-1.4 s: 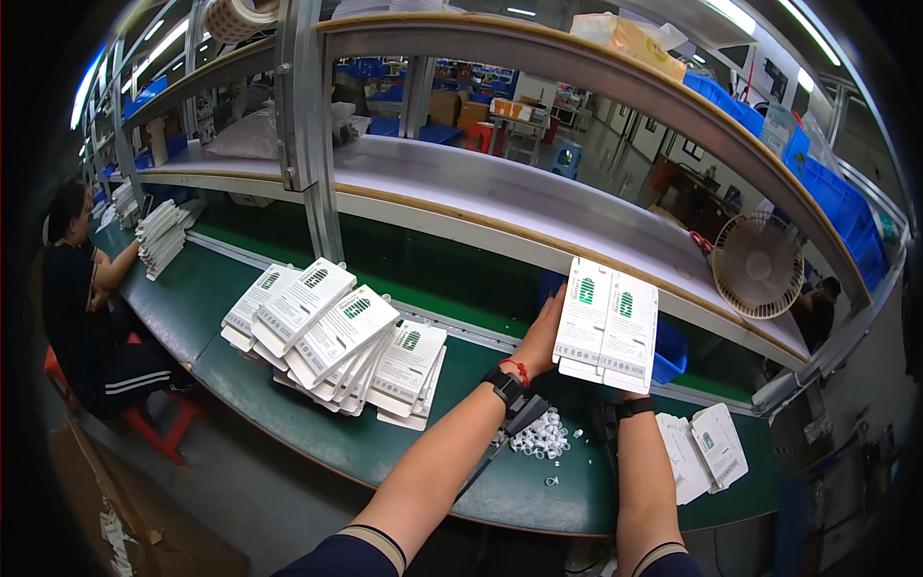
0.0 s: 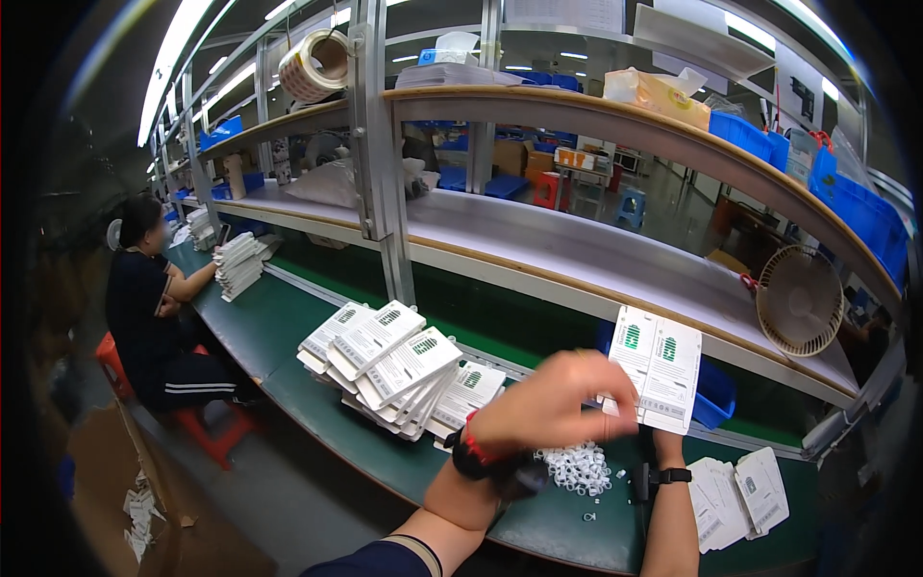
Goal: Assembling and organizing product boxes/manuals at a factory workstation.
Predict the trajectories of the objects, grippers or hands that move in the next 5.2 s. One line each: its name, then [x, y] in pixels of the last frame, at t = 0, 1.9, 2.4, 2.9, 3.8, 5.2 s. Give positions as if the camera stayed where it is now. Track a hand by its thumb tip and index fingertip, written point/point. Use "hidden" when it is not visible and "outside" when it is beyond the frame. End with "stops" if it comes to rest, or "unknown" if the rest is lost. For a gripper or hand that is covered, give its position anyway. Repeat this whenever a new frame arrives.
left hand: [625, 424]/[622, 415] outside unknown
right hand: [648, 396]/[656, 383] [644, 414]/[648, 399] stops

